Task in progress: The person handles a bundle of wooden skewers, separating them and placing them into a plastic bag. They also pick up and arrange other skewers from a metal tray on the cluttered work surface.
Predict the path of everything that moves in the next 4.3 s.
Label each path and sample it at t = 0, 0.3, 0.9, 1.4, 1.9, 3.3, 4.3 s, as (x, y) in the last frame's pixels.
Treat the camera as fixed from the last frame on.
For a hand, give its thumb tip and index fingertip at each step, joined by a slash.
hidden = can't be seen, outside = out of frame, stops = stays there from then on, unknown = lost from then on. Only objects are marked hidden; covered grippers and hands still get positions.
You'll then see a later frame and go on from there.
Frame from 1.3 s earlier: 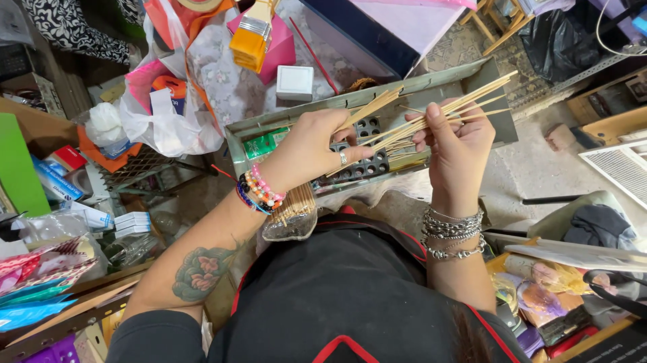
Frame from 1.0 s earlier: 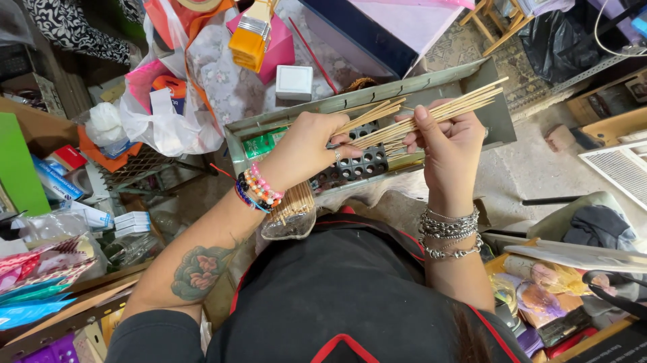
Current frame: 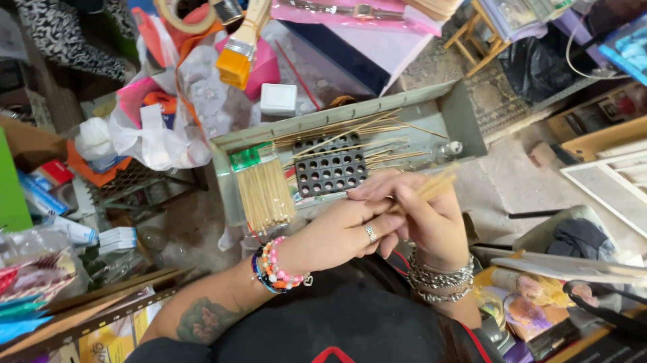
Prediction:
bundle of wooden skewers: (412, 197) (439, 204) (502, 223) (507, 213) (500, 222) (412, 251) (395, 200)
left hand: (400, 213)/(401, 238) (406, 221)/(408, 247) (455, 237)/(450, 256) (438, 203)/(452, 202) (442, 215)/(446, 203) (391, 268)/(395, 280) (368, 248)/(365, 264)
right hand: (408, 188)/(363, 194) (466, 171)/(423, 176) (505, 210)/(485, 215) (525, 199)/(500, 198) (513, 210)/(484, 206) (411, 237)/(416, 240) (383, 205)/(385, 197)

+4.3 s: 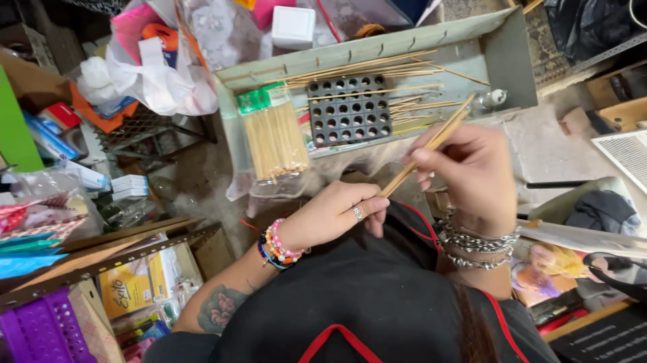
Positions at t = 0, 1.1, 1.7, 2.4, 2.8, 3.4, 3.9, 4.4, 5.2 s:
bundle of wooden skewers: (425, 151) (479, 125) (499, 145) (462, 157) (369, 206) (300, 208) (275, 172) (266, 157) hidden
left hand: (389, 204)/(382, 221) (424, 132)/(454, 132) (456, 156)/(474, 156) (373, 222)/(365, 204) (267, 177)/(261, 169) (257, 169)/(262, 171) (262, 173)/(262, 174) (292, 207)/(266, 172) (288, 175)/(269, 164)
right hand: (410, 156)/(413, 147) (477, 122)/(471, 115) (484, 147)/(473, 139) (458, 159)/(453, 155) (374, 223)/(374, 208) (301, 226)/(298, 222) (304, 201)/(298, 193) (300, 198)/(291, 185) (319, 215)/(315, 206)

